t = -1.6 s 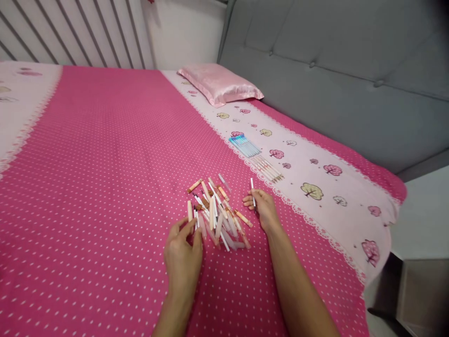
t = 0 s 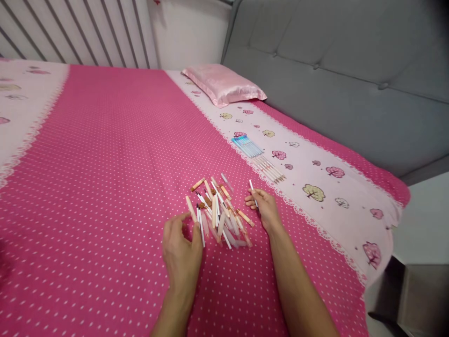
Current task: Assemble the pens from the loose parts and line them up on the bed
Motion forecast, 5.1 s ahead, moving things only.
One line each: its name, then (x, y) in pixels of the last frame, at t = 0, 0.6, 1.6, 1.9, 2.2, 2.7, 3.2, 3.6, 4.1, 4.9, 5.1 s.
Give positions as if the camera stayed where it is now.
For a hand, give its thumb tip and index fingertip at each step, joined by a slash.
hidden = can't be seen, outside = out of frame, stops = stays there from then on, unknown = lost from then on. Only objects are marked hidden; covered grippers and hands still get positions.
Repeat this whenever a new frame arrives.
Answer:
white pen refill: (253, 194) (253, 194) (262, 188) (257, 185) (249, 179) (238, 185) (229, 203) (204, 203) (178, 211) stops
frosted translucent pen grip barrel: hidden (222, 222) (219, 213) (215, 213) (217, 216) (217, 216) (228, 227) (208, 221) (183, 225) stops
left hand: (197, 223)/(190, 215) (237, 255)/(245, 238) (211, 221)/(212, 213) (210, 220)/(219, 225) (212, 222)/(218, 222) (211, 221)/(217, 214) (232, 237)/(240, 230) (213, 224)/(222, 222) (188, 230)/(194, 228) stops
right hand: (250, 189)/(249, 191) (251, 190)/(249, 192) (261, 187)/(259, 188) (257, 183)/(257, 176) (250, 180)/(273, 149) (239, 187)/(251, 157) (227, 206)/(224, 182) (217, 206)/(212, 183) (222, 218)/(213, 215) (209, 224)/(211, 214) (207, 224)/(209, 214)

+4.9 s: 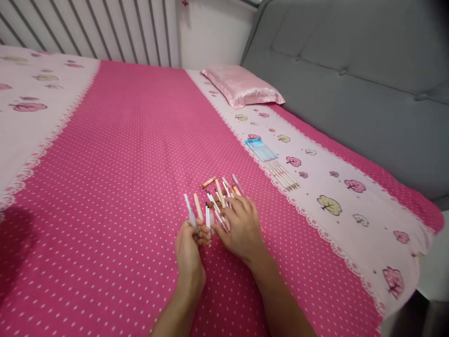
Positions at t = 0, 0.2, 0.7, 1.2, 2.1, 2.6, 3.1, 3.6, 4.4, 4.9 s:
white pen refill: (189, 206) (189, 207) (190, 205) (194, 204) (241, 218) (247, 223) (246, 222) (245, 220) (247, 219) hidden
frosted translucent pen grip barrel: (193, 221) (194, 222) (193, 219) (197, 220) (234, 232) (238, 236) (238, 235) (237, 233) (241, 232) (239, 245)
pale pink upper pen barrel: hidden hidden (216, 214) (260, 193) (268, 194) (263, 198) (259, 201) (254, 205) (255, 205) (256, 208)
left hand: (198, 227)/(203, 224) (199, 228)/(204, 226) (199, 226)/(204, 224) (200, 227)/(205, 224) (231, 238)/(240, 238) (233, 243)/(244, 244) (232, 243)/(243, 244) (234, 242)/(243, 240) (240, 232)/(247, 240) (236, 233)/(253, 248)
right hand: (217, 222)/(220, 213) (216, 222)/(218, 213) (214, 216)/(217, 219) (261, 192)/(251, 196) (268, 195)/(263, 191) (261, 199)/(255, 193) (255, 205)/(248, 197) (247, 215)/(242, 200) (247, 218)/(240, 200) (250, 224)/(241, 204)

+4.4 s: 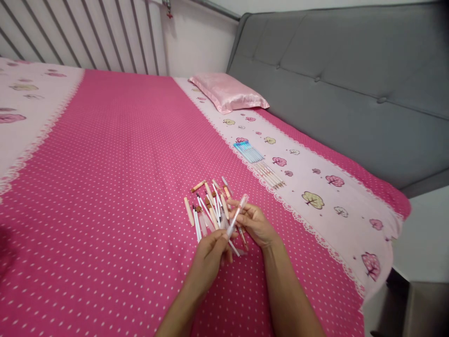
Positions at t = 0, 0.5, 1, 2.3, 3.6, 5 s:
frosted translucent pen grip barrel: (230, 232) (228, 244) (233, 245) (237, 246) stops
left hand: (228, 232)/(237, 239) (225, 233)/(242, 246) (235, 237)/(246, 244) (241, 241)/(248, 248) (240, 241)/(249, 248) (241, 243)/(246, 252)
right hand: (235, 217)/(229, 202) (238, 223)/(229, 205) (238, 222)/(234, 214) (240, 219)/(231, 205) (241, 224)/(229, 201) (243, 227)/(228, 203)

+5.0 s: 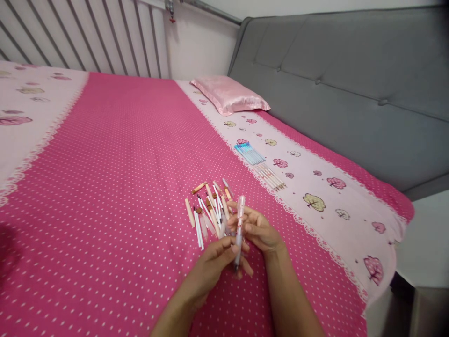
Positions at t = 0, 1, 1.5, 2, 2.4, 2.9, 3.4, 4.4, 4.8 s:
frosted translucent pen grip barrel: (239, 249) (239, 249) (239, 248) (239, 248) (239, 247) (236, 238) (233, 237) (218, 226) (217, 222)
pale pink upper pen barrel: (241, 210) (244, 211) (243, 210) (241, 210) (243, 211) (240, 208) (239, 208) (194, 202) (192, 202)
left hand: (242, 245)/(246, 254) (243, 246)/(247, 256) (242, 244)/(248, 254) (242, 244)/(249, 252) (244, 245)/(246, 257) (241, 243)/(241, 252) (240, 242)/(237, 249) (217, 225)/(223, 218) (219, 224)/(221, 214)
right hand: (243, 228)/(229, 205) (241, 231)/(228, 208) (242, 230)/(228, 207) (243, 231)/(227, 208) (242, 233)/(228, 216) (238, 230)/(230, 215) (235, 230)/(229, 217) (226, 239)/(222, 227) (223, 233)/(219, 228)

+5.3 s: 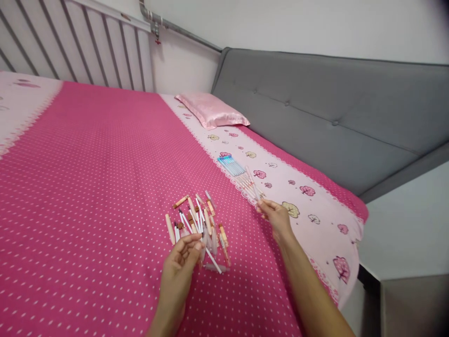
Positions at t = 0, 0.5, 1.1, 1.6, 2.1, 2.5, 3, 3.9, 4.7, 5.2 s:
frosted translucent pen grip barrel: (257, 194) (265, 188) (259, 187) stops
right hand: (258, 202)/(258, 201) (270, 190)/(270, 190) (264, 190)/(265, 190) (265, 192)/(264, 191) unknown

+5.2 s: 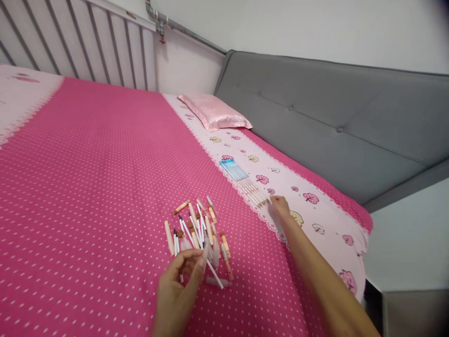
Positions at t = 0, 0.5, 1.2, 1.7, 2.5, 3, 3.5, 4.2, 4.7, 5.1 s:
peach pen barrel: (169, 238) (169, 238) (169, 238) (169, 238) (169, 238) (169, 238) (169, 238) (180, 239) stops
left hand: (207, 257)/(203, 255) (186, 255)/(168, 235) (199, 258)/(188, 240) (196, 259)/(187, 241) (205, 268)/(215, 261) (205, 282)/(220, 277) (199, 268)/(210, 264) (189, 257)/(184, 237) (181, 254)/(178, 239) (177, 255)/(175, 246)
right hand: (270, 193)/(269, 196) (209, 203)/(206, 197) (220, 215)/(217, 209) (219, 217)/(218, 214) (219, 217)/(220, 215) (219, 218)/(220, 215) (219, 218)/(221, 217) (220, 221)/(223, 220) (213, 235)/(216, 234) (217, 266)/(213, 260)

